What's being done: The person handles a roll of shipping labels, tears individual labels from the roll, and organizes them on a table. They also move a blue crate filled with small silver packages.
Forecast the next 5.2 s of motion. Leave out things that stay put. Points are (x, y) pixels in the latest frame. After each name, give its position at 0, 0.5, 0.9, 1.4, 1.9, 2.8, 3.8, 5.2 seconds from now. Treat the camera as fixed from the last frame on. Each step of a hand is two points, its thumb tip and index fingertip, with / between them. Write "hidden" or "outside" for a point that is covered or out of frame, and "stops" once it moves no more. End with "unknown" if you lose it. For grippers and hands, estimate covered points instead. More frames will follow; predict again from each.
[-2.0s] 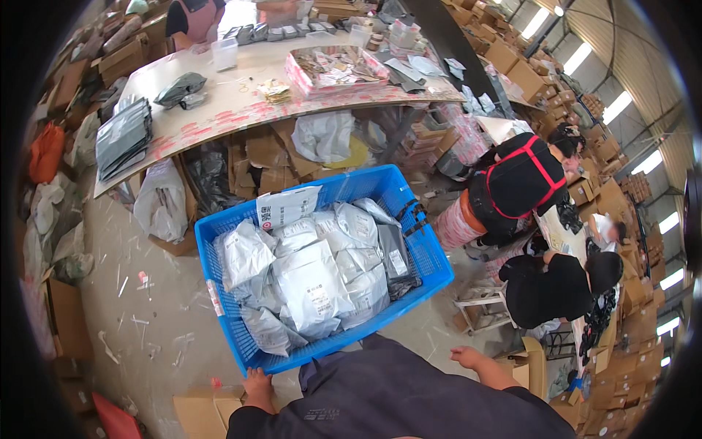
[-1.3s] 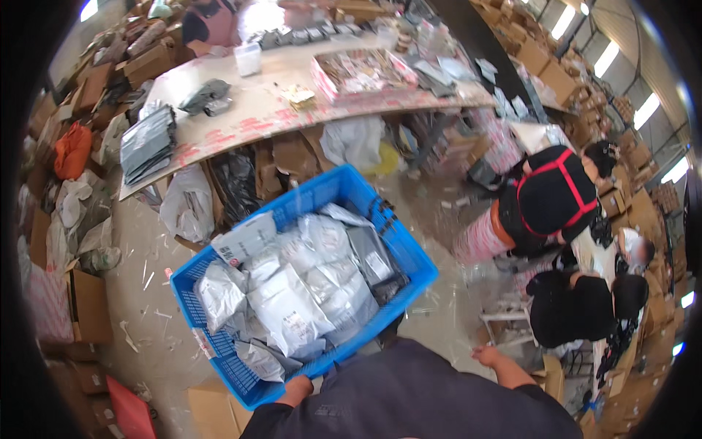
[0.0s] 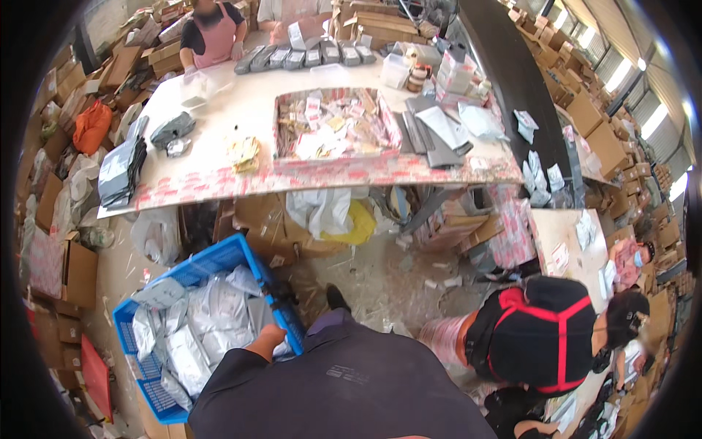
blue crate of silver packages: (206, 327) (192, 319) stops
taped cardboard box of tags: (335, 126) (335, 126) (334, 126) (333, 126) (315, 108) (303, 107) stops
clear plastic tub: (395, 72) (395, 72) (395, 72) (395, 72) (395, 72) (387, 145) (383, 146) (371, 152)
clear plastic tub: (329, 76) (329, 76) (329, 76) (332, 75) (335, 54) stops
thick stack of shipping labels: hidden hidden hidden (404, 82) (404, 82) (381, 166) (377, 165) (364, 170)
left hand: (285, 331)/(278, 333) (283, 185)/(269, 185) (277, 179)/(277, 193) (304, 191)/(311, 195) (278, 169)/(289, 173) (315, 167)/(316, 176) (298, 202)/(300, 210) (344, 168)/(336, 175)
right hand: (420, 374)/(421, 369) (429, 265)/(432, 262) (412, 154)/(413, 151) (344, 93)/(343, 89) (384, 82)/(386, 73) (409, 150)/(405, 151) (382, 127)/(373, 123) (367, 162)/(370, 151)

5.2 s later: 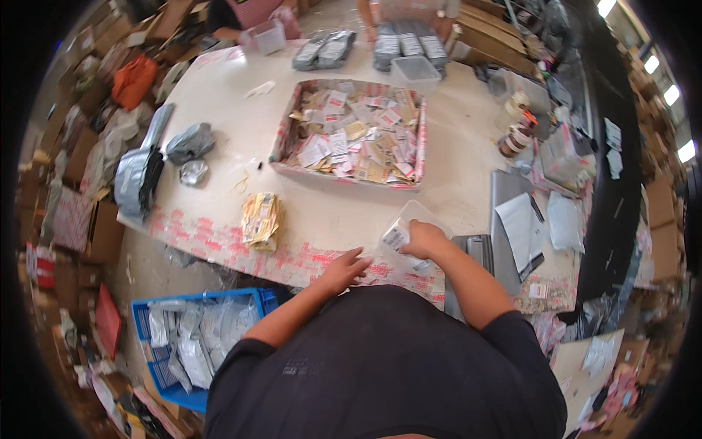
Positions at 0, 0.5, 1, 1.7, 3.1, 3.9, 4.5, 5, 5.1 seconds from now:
clear plastic tub: (415, 236) (400, 241) (208, 181) (208, 193) stops
thick stack of shipping labels: (404, 241) (477, 236) (424, 239) (306, 221) (331, 228) (314, 215) (296, 182) stops
left hand: (368, 259)/(361, 252) (378, 254)/(370, 242) (199, 204)/(202, 207) (257, 217)/(294, 214) (283, 216)/(309, 225) (283, 210)/(308, 208) (256, 177)/(292, 174) (248, 177)/(294, 175) (248, 177)/(295, 175)
right hand: (403, 252)/(415, 233) (488, 237)/(478, 221) (434, 235)/(418, 227) (283, 225)/(290, 205) (322, 242)/(319, 221) (337, 228)/(334, 225) (314, 218)/(300, 224) (316, 232)/(302, 237) (316, 226)/(299, 234)

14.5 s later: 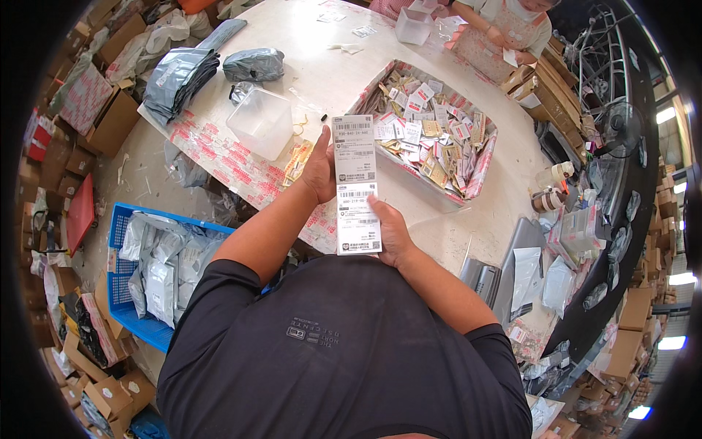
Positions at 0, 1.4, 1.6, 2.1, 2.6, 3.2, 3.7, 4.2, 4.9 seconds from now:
thick stack of shipping labels: (354, 148) (350, 164) (341, 158) (285, 149) (267, 188) (294, 183) (355, 187) (372, 205) (415, 199)
thin stack of shipping labels: hidden hidden (347, 223) (353, 211) (354, 174) stops
folded gray mailer bags: (480, 283) (480, 283) (480, 283) (480, 283) (480, 283) (480, 283) (489, 302) (498, 289) (495, 287)
left hand: (323, 125)/(365, 138) (345, 165)/(357, 163) (342, 169)/(352, 167) (287, 153)/(297, 149) (266, 192)/(277, 185) (289, 185)/(302, 187) (350, 190)/(360, 190) (370, 207)/(378, 206) (401, 190)/(411, 199)
right hand: (371, 199)/(352, 203) (362, 197)/(341, 202) (359, 191)/(346, 198) (364, 192)/(357, 194) (378, 194)/(388, 182) (394, 313)/(406, 304) (432, 310)/(447, 304) (463, 291)/(476, 281) (417, 220)/(426, 216)

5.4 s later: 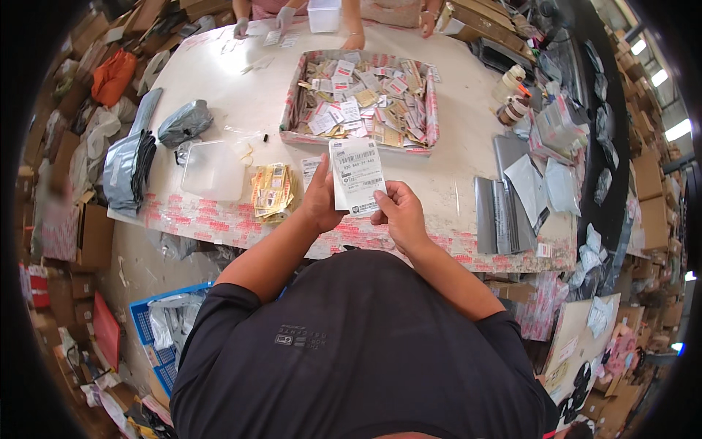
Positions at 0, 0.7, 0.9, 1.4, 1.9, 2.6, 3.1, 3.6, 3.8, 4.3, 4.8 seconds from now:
thick stack of shipping labels: (355, 176) (325, 158) (322, 154) (319, 157) (321, 155) (317, 151) stops
left hand: (322, 154)/(363, 158) (291, 146)/(334, 145) (286, 146)/(329, 144) (283, 145)/(326, 143) (282, 143)/(325, 141) (279, 140)/(325, 139) stops
right hand: (377, 193)/(376, 190) (349, 205)/(337, 208) (352, 207)/(337, 211) (351, 203)/(336, 208) (349, 208)/(336, 211) (346, 207)/(335, 209) (351, 197)/(330, 207) (352, 198)/(335, 209) (350, 197)/(333, 205) (350, 203)/(337, 209) (346, 203)/(333, 205)

